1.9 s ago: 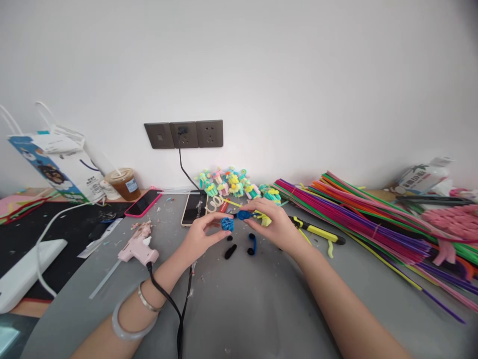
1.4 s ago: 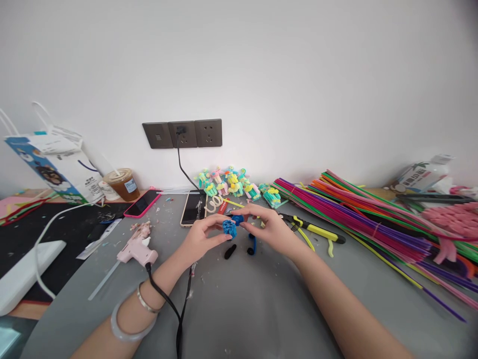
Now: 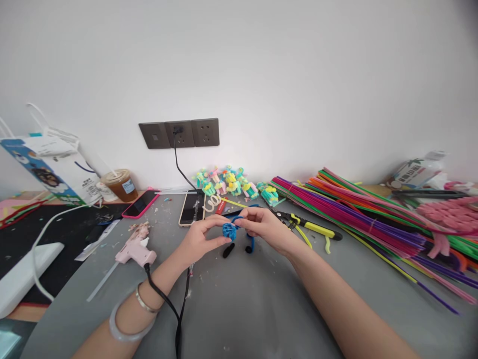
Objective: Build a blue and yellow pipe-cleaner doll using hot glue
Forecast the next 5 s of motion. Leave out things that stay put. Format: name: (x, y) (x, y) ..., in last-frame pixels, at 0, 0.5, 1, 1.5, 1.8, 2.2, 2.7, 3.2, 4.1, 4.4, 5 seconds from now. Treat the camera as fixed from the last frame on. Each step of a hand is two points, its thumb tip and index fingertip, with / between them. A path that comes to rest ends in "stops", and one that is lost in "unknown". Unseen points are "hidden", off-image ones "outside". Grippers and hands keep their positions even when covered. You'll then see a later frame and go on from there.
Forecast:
small blue pipe-cleaner coil: (237, 221) (239, 222) (236, 220) (233, 219) (231, 218) (230, 217) (236, 224) (236, 227) (238, 230) (238, 227) (240, 232)
left hand: (232, 238)/(233, 228) (231, 238)/(232, 228) (231, 238)/(232, 227) (231, 238)/(232, 227) (230, 237)/(231, 227) (229, 236)/(230, 227) (232, 243)/(234, 233) (234, 248)/(235, 237) stops
right hand: (234, 220)/(242, 226) (239, 221)/(244, 227) (236, 218)/(244, 225) (234, 214)/(247, 224) (232, 214)/(243, 225) (231, 215)/(240, 227) (236, 217)/(238, 222) (235, 226)/(244, 231) (234, 229)/(243, 232) (236, 226)/(243, 230) (236, 232)/(246, 236)

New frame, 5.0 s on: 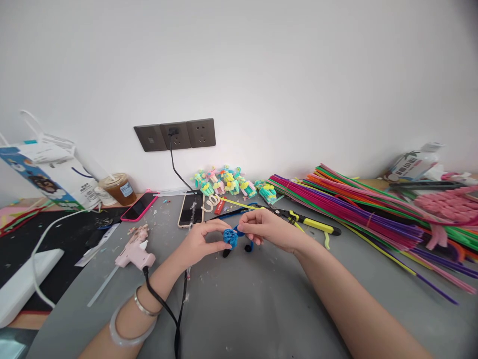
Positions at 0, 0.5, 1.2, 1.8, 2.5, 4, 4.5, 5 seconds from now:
small blue pipe-cleaner coil: (238, 231) (236, 229) (234, 224) (235, 229) (243, 220) (230, 233) (230, 227) (231, 227)
right hand: (234, 231)/(245, 235) (234, 229)/(243, 231) (234, 225)/(237, 223) (233, 236)/(230, 229) (240, 229)/(240, 219) (228, 249)/(226, 226) (233, 231)/(228, 222) (234, 231)/(227, 223)

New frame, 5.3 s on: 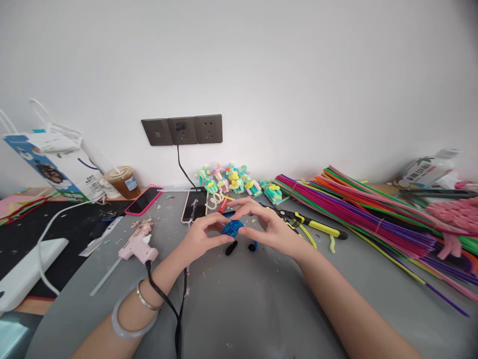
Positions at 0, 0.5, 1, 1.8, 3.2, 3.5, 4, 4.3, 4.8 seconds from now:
blue pipe-cleaner doll body: (228, 230) (223, 219) (218, 214) (219, 220) (219, 215) (210, 211) (215, 216) (214, 217) (217, 220)
small blue pipe-cleaner coil: (237, 226) (236, 216) (228, 221) (223, 226) (231, 223) (219, 216) (226, 219) (230, 216) (230, 216)
left hand: (234, 239)/(233, 228) (227, 227)/(226, 213) (220, 217)/(219, 208) (221, 220)/(226, 215) (217, 217)/(213, 196) (210, 211)/(208, 203) (217, 220)/(214, 213) (219, 222)/(215, 223) (218, 223)/(220, 229)
right hand: (239, 230)/(232, 223) (253, 202)/(248, 198) (252, 202)/(251, 203) (241, 213)/(237, 214) (236, 218)/(235, 221) (239, 213)/(238, 214) (235, 216)/(233, 215) (238, 213)/(240, 215) (234, 216)/(238, 223)

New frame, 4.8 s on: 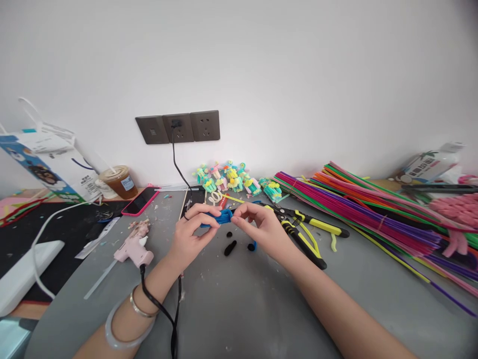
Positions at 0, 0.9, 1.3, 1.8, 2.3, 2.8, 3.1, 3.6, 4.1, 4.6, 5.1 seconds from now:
left hand: (215, 223)/(217, 229) (219, 225)/(220, 220) (219, 226)/(220, 223) (219, 220)/(215, 212) (216, 221)/(211, 215) (218, 222)/(213, 216) (219, 223)/(217, 216) (215, 221)/(223, 216) (221, 221)/(222, 212) (221, 221)/(217, 211) (223, 225)/(214, 206)
right hand: (232, 216)/(236, 223) (233, 215)/(240, 226) (230, 218)/(240, 225) (238, 209)/(236, 210) (229, 230)/(227, 215) (229, 227)/(228, 214) (229, 227)/(228, 217) (232, 225)/(229, 212) (233, 222)/(230, 210) (241, 208)/(237, 209) (233, 217)/(236, 225)

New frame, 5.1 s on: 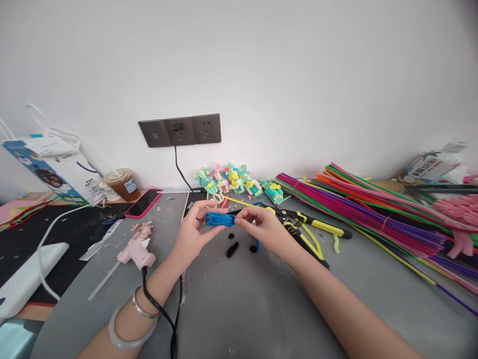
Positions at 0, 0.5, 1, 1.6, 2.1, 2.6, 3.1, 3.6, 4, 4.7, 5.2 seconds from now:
small blue pipe-cleaner coil: (231, 220) (232, 220) (231, 218) (224, 220) (228, 222) (226, 219) (224, 216) (224, 212) stops
pink hot glue gun: (137, 250) (137, 250) (137, 250) (137, 250) (132, 244) (222, 193) (265, 215) stops
left hand: (225, 226)/(216, 208) (225, 225)/(221, 214) (223, 225)/(227, 212) (222, 225)/(224, 213) (223, 228)/(222, 220) (225, 223)/(224, 213) (219, 220)/(215, 211) stops
right hand: (235, 218)/(238, 226) (235, 218)/(239, 227) (234, 217)/(241, 227) (220, 223)/(222, 242) (142, 266)/(147, 234) (216, 214)/(218, 224) (263, 220)/(258, 232) (260, 226)/(256, 237) stops

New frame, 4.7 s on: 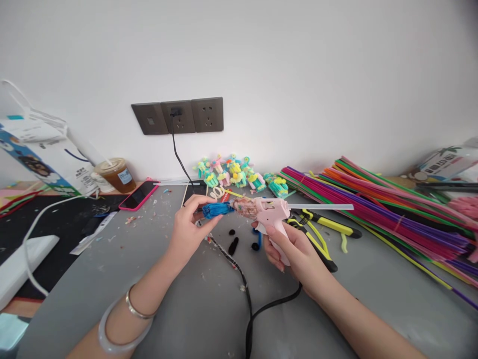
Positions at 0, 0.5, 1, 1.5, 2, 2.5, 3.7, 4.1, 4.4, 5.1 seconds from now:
blue pipe-cleaner doll body: (214, 209) (212, 208) (210, 206) (212, 209) (214, 210) (213, 210) (226, 220) (230, 221) (232, 219) (221, 209)
small blue pipe-cleaner coil: (227, 207) (226, 206) (224, 202) (226, 206) (227, 206) (228, 206) (236, 225) (239, 227) (237, 225) (230, 222)
pink hot glue gun: (268, 214) (269, 215) (270, 216) (272, 215) (273, 215) (274, 215) (119, 221) (143, 230) (146, 235) (146, 235)
left hand: (219, 215)/(217, 205) (217, 213)/(213, 204) (215, 210)/(207, 202) (218, 213)/(212, 205) (218, 215)/(213, 206) (218, 214)/(212, 206) (228, 224)/(233, 213) (230, 225)/(230, 215) (223, 213)/(223, 203) (219, 207)/(218, 196)
right hand: (266, 224)/(258, 234) (266, 225)/(256, 232) (266, 226)/(257, 234) (268, 225)/(258, 234) (270, 225)/(260, 236) (271, 225)/(260, 235) (132, 241)/(139, 211) (152, 240)/(150, 223) (213, 212)/(214, 216) (245, 223)/(244, 229)

